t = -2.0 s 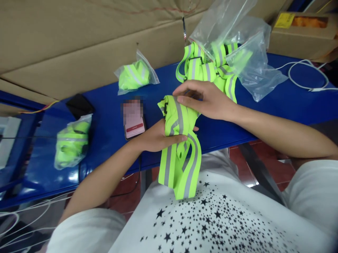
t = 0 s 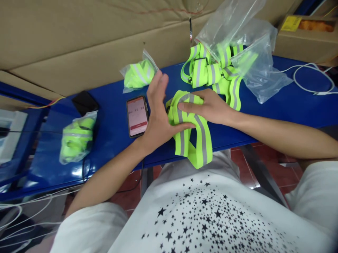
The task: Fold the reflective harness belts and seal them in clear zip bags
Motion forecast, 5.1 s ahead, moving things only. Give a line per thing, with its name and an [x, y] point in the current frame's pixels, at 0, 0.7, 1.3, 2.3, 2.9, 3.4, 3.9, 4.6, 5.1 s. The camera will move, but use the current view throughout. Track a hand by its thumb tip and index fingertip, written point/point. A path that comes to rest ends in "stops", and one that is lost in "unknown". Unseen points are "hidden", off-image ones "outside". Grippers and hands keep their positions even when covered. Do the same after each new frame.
neon yellow reflective harness belt: [189, 123] [196, 127] [196, 132] [177, 105] [181, 111] [175, 105] [177, 109] [149, 88] [173, 109]
left hand: [196, 131]/[171, 77] [197, 132]/[201, 101] [191, 130]/[198, 117] [177, 108]/[172, 96] [178, 108]/[174, 95] [175, 95]/[170, 104] [185, 119]/[180, 104] [165, 96]/[151, 85] [180, 110]/[175, 101]
right hand: [176, 108]/[181, 106] [177, 102]/[175, 111] [178, 112]/[180, 121] unknown

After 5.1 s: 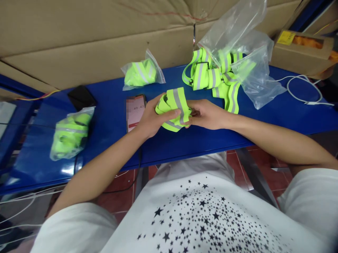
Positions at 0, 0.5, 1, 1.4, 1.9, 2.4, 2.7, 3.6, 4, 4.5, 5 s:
neon yellow reflective harness belt: [174, 110] [178, 104] [180, 103] [163, 89] [167, 94] [161, 89] [162, 89] [171, 94] [172, 97] [173, 100] [171, 98]
clear zip bag: [232, 31] [232, 31] [232, 31] [232, 31] [232, 31] [229, 26] [228, 29] [185, 51] [186, 52] [185, 61] [170, 55]
left hand: [181, 111]/[176, 102] [177, 109]/[173, 86] [185, 118]/[186, 93] [165, 88]/[161, 86] [163, 87]/[160, 87] [152, 79]/[153, 88] [154, 79]/[156, 88] [166, 87]/[165, 93] [170, 92]/[169, 91] [171, 95]/[171, 89] [169, 91]/[159, 96]
right hand: [179, 126]/[177, 117] [177, 119]/[176, 108] [177, 107]/[176, 110] [186, 99]/[182, 94] [204, 66]/[206, 59] [212, 57]/[216, 50] [211, 57]/[215, 54] [190, 74]/[190, 75] [190, 85]/[180, 80] [192, 91]/[174, 83] [191, 86]/[177, 80]

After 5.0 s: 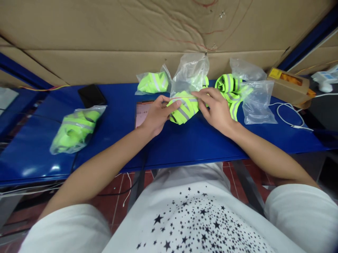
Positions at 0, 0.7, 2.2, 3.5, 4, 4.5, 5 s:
neon yellow reflective harness belt: [183, 108] [179, 102] [182, 99] [190, 125] [187, 125] [185, 124] [184, 124]
clear zip bag: [190, 74] [187, 78] [189, 78] [193, 118] [189, 120] stops
left hand: [183, 102]/[171, 104] [175, 96]/[163, 97] [178, 97]/[173, 87] [186, 105]/[195, 105] [178, 97]/[184, 100] [171, 93]/[178, 97] [170, 92]/[177, 98]
right hand: [201, 100]/[190, 93] [197, 106]/[192, 105] [187, 115]/[183, 95] [198, 102]/[194, 105] [203, 102]/[201, 95] [200, 102]/[207, 105] [203, 102]/[205, 102]

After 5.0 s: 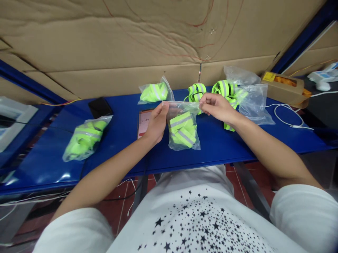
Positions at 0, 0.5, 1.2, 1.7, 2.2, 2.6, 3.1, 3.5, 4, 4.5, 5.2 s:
neon yellow reflective harness belt: [183, 129] [184, 132] [186, 139] [185, 149] [185, 152] [185, 152] [184, 151] stops
clear zip bag: [183, 125] [184, 128] [186, 138] [185, 148] [185, 152] [184, 152] stops
left hand: [169, 101]/[175, 106] [180, 108]/[179, 108] [185, 116]/[180, 120] [184, 123]/[180, 126] [186, 129]/[181, 130] [185, 131]/[182, 132] [180, 133]/[178, 134] [180, 131]/[175, 132] [182, 129]/[180, 129] [184, 125]/[181, 125] [186, 129]/[181, 130]
right hand: [199, 107]/[202, 107] [197, 109]/[199, 109] [190, 116]/[193, 119] [186, 124]/[189, 123] [187, 128]/[189, 126] [189, 130]/[192, 129] [185, 133]/[182, 130] [185, 133]/[184, 131] [184, 134]/[186, 133] [184, 129]/[186, 128] [185, 130]/[188, 131]

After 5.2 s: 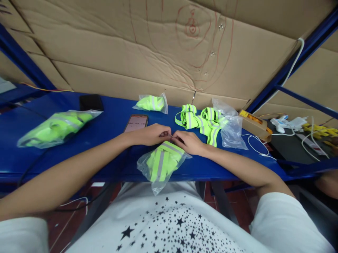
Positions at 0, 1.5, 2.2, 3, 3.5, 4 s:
neon yellow reflective harness belt: [164, 161] [165, 158] [164, 159] [157, 121] [118, 99] hidden
clear zip bag: [163, 163] [164, 160] [163, 160] [158, 112] [114, 92] hidden
left hand: [173, 138]/[168, 140] [172, 139]/[169, 139] [172, 140]/[170, 140] [145, 89]/[145, 96] [105, 77]/[97, 72] unknown
right hand: [172, 140]/[175, 142] [172, 140]/[175, 142] [171, 141]/[175, 142] [179, 121]/[174, 130] [170, 139]/[169, 140] [187, 126]/[186, 116]

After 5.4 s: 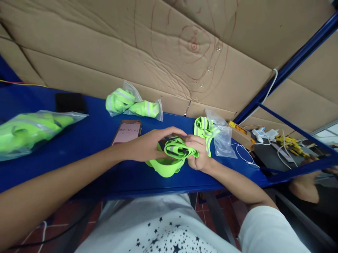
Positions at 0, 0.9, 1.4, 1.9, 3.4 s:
neon yellow reflective harness belt: [172, 155] [167, 143] [176, 162] [180, 166] [179, 165]
left hand: [177, 157]/[185, 136] [175, 132]/[177, 132] [174, 126]/[178, 134] [173, 142]/[177, 133] [169, 129]/[170, 116]
right hand: [186, 158]/[181, 143] [186, 140]/[185, 126] [181, 144]/[181, 134] unknown

